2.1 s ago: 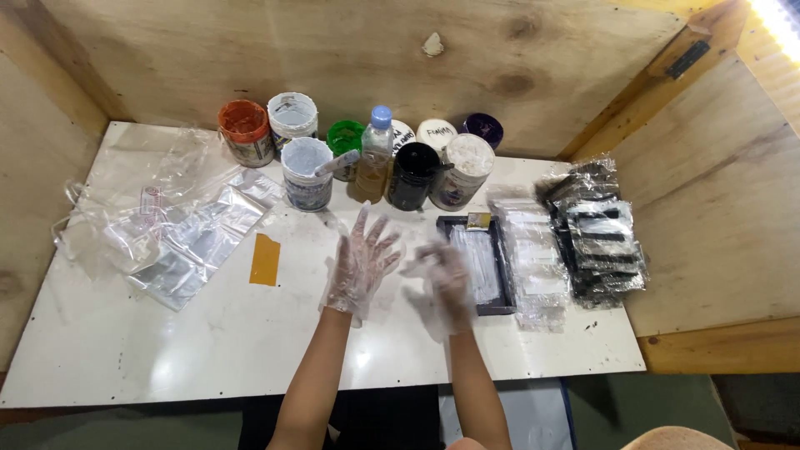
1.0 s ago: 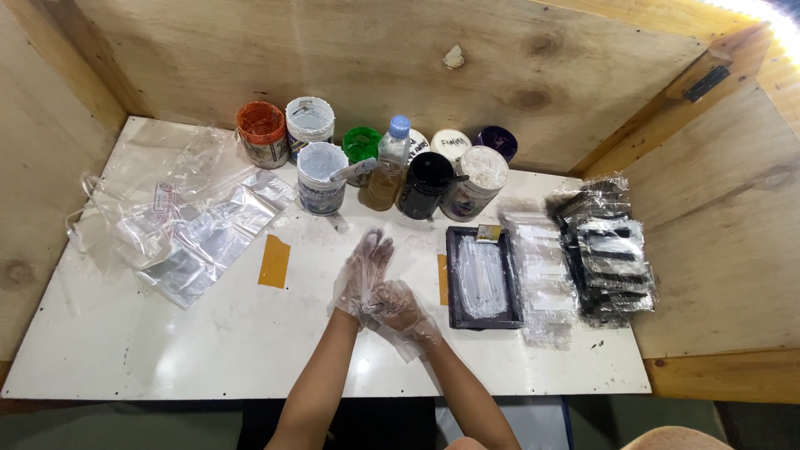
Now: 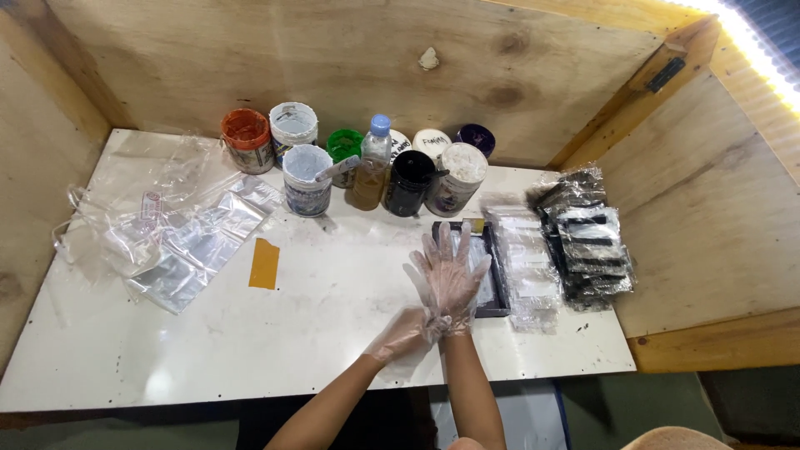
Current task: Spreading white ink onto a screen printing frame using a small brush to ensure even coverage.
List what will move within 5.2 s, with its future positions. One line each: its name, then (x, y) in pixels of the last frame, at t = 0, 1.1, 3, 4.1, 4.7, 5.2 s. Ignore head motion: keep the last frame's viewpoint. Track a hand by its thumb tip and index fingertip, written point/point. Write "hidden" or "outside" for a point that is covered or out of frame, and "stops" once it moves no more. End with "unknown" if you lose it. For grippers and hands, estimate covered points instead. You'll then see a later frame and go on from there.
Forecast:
clear plastic strip: hidden hidden (158, 218) (344, 266) (416, 301) (421, 280)
crinkled clear plastic sheet: hidden hidden (154, 209) (333, 256) (348, 262) (340, 262)
left hand: (441, 329)/(433, 329) (435, 331)/(429, 330) (172, 230)/(165, 216) (300, 250)/(306, 231) (357, 279)/(335, 232) (322, 256)/(320, 244)
right hand: (491, 264)/(467, 227) (451, 261)/(457, 268) (416, 267)/(420, 268) (388, 274)/(390, 278) (473, 271)/(471, 285) (465, 259)/(463, 272)

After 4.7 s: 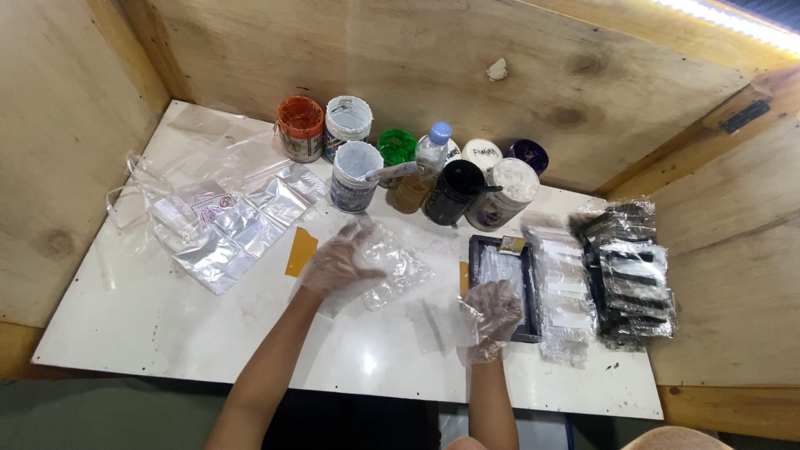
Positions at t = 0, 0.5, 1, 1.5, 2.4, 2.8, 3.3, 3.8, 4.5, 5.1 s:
clear plastic strip: (444, 310) (450, 290) (447, 287) (447, 280) (418, 288) (394, 259) (385, 259) (380, 271) stops
crinkled clear plastic sheet: (384, 262) (374, 261) (197, 124) (219, 151) stops
left hand: (391, 281)/(373, 230) (357, 252)/(355, 239) (247, 174)/(176, 168) (415, 284)/(410, 234) (379, 284)/(367, 284) (337, 240)/(332, 244) (321, 223)/(317, 227) (317, 240)/(314, 241) (330, 259)/(319, 238) (322, 251)/(312, 229)
right hand: (507, 289)/(503, 302) (499, 275)/(495, 288) (484, 276)/(479, 271) (461, 280)/(456, 286) (493, 273)/(493, 275) (467, 265)/(468, 271) (459, 265)/(463, 267) (447, 276)/(453, 281) (448, 278)/(457, 282) (453, 277)/(457, 270)

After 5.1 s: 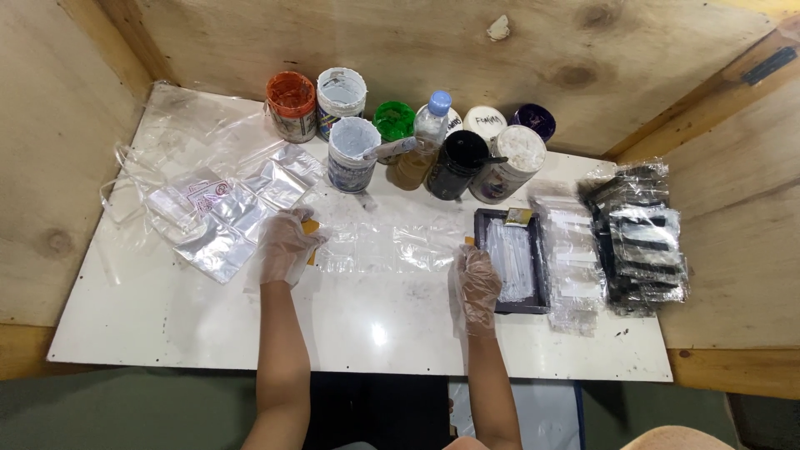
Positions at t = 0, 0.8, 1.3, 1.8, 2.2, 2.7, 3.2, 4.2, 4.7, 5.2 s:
left hand: (324, 234)/(312, 212) (322, 232)/(309, 210) (323, 237)/(312, 215) (280, 212)/(278, 202) (290, 213)/(299, 206) (277, 213)/(279, 201) (341, 205)/(328, 207) (372, 255)/(363, 241) (380, 262)/(376, 239) (367, 246)/(367, 226)
right hand: (460, 254)/(463, 247) (436, 273)/(439, 280) (435, 268)/(439, 281) (362, 297)/(352, 273) (340, 296)/(330, 268) (331, 297)/(324, 263) (350, 279)/(346, 245) (406, 262)/(420, 233) (409, 261)/(423, 234) (451, 249)/(455, 240)

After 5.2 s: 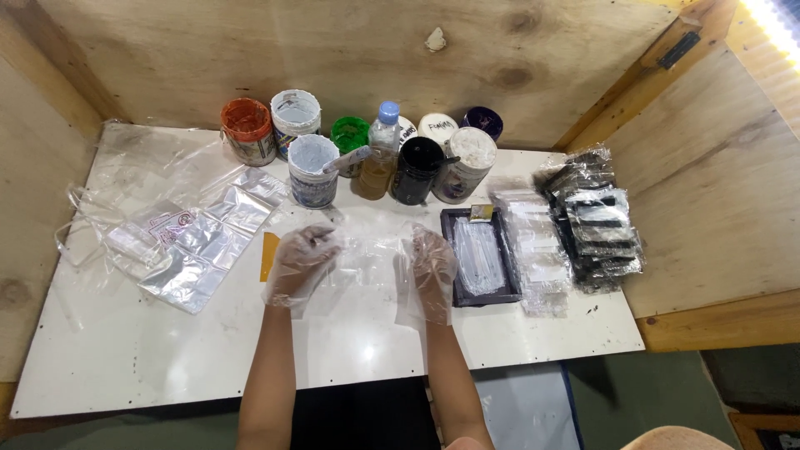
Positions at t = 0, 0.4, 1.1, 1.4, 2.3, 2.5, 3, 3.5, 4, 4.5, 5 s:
dark screen printing frame: (480, 256) (480, 256) (480, 256) (480, 256) (468, 252) (445, 249) (422, 258) (421, 258) (415, 263) stops
small yellowish squeegee: (481, 212) (481, 212) (481, 212) (481, 212) (478, 205) (456, 205) (427, 213) stops
left hand: (331, 255)/(330, 236) (357, 256)/(351, 255) (366, 262)/(358, 258) (363, 266)/(356, 261) (351, 263)/(346, 258) (352, 262)/(347, 256) (350, 258)/(345, 253) (352, 254)/(348, 252) (352, 228)/(341, 220) (331, 174)/(284, 156) (325, 182)/(291, 164)
right hand: (416, 250)/(419, 241) (423, 234)/(431, 232) (510, 271)/(520, 272) (508, 279)/(519, 280) (494, 283)/(500, 284) (473, 282)/(476, 281) (453, 285)/(456, 287) (449, 285)/(454, 287) (457, 256)/(466, 252) (427, 207)/(434, 200) (360, 200)/(375, 159)

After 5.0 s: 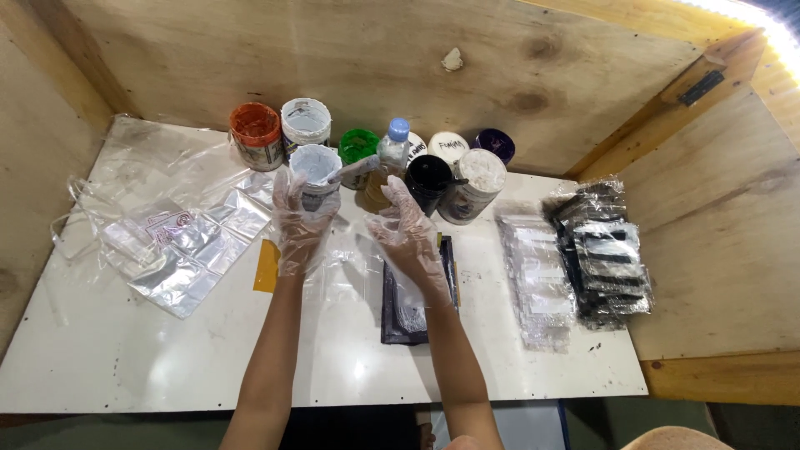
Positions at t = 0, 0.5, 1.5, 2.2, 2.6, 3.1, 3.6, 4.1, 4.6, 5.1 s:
tub of white ink: (315, 180) (315, 180) (330, 196) (327, 209) (331, 215) (336, 215) stops
long ink-stained spatula: (352, 169) (352, 169) (351, 217) (340, 230) (360, 230) (374, 208) (366, 211) (357, 215) (343, 228) (349, 226)
left hand: (334, 195)/(301, 175) (281, 199)/(263, 169) (339, 211)/(307, 195) (355, 226)/(303, 186) (356, 226)/(315, 187) (365, 222)/(330, 184) (365, 217)/(328, 187) (351, 219)/(325, 206) (351, 222)/(314, 193) (354, 223)/(323, 191)
right hand: (368, 219)/(387, 178) (349, 180)/(378, 149) (348, 232)/(350, 220) (347, 252)/(348, 250) (375, 235)/(383, 229) (383, 207)/(395, 193) (378, 204)/(390, 194) (352, 208)/(362, 205) (331, 230)/(349, 220) (346, 232)/(356, 226)

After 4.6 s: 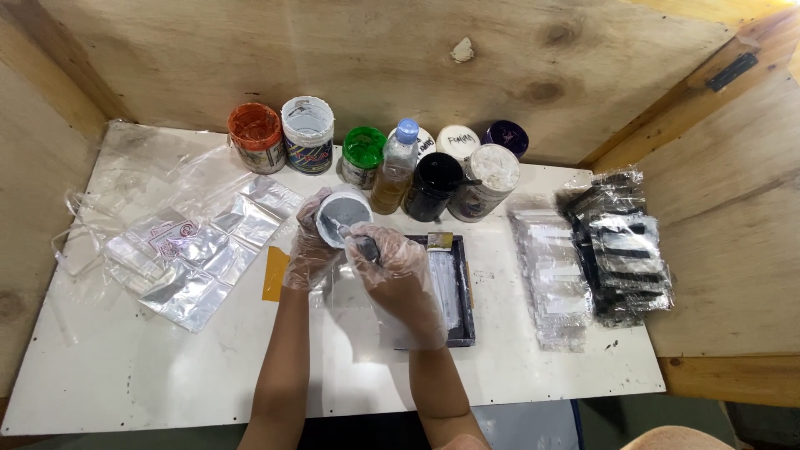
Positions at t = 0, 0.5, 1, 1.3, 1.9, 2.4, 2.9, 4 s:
long ink-stained spatula: (351, 236) (357, 236) (372, 245) (381, 245) (405, 229) (393, 227) (380, 220) (390, 244)
left hand: (358, 224)/(318, 196) (361, 225)/(328, 193) (372, 234)/(335, 196) (369, 232)/(331, 196) (360, 225)/(334, 196) (361, 227)/(335, 193) (358, 215)/(342, 189) (366, 232)/(336, 201)
right hand: (339, 241)/(357, 227) (355, 245)/(365, 238) (387, 258)/(398, 242) (396, 253)/(406, 244) (444, 229)/(444, 233) (420, 226)/(425, 216) (392, 235)/(386, 222) (416, 257)/(416, 243)

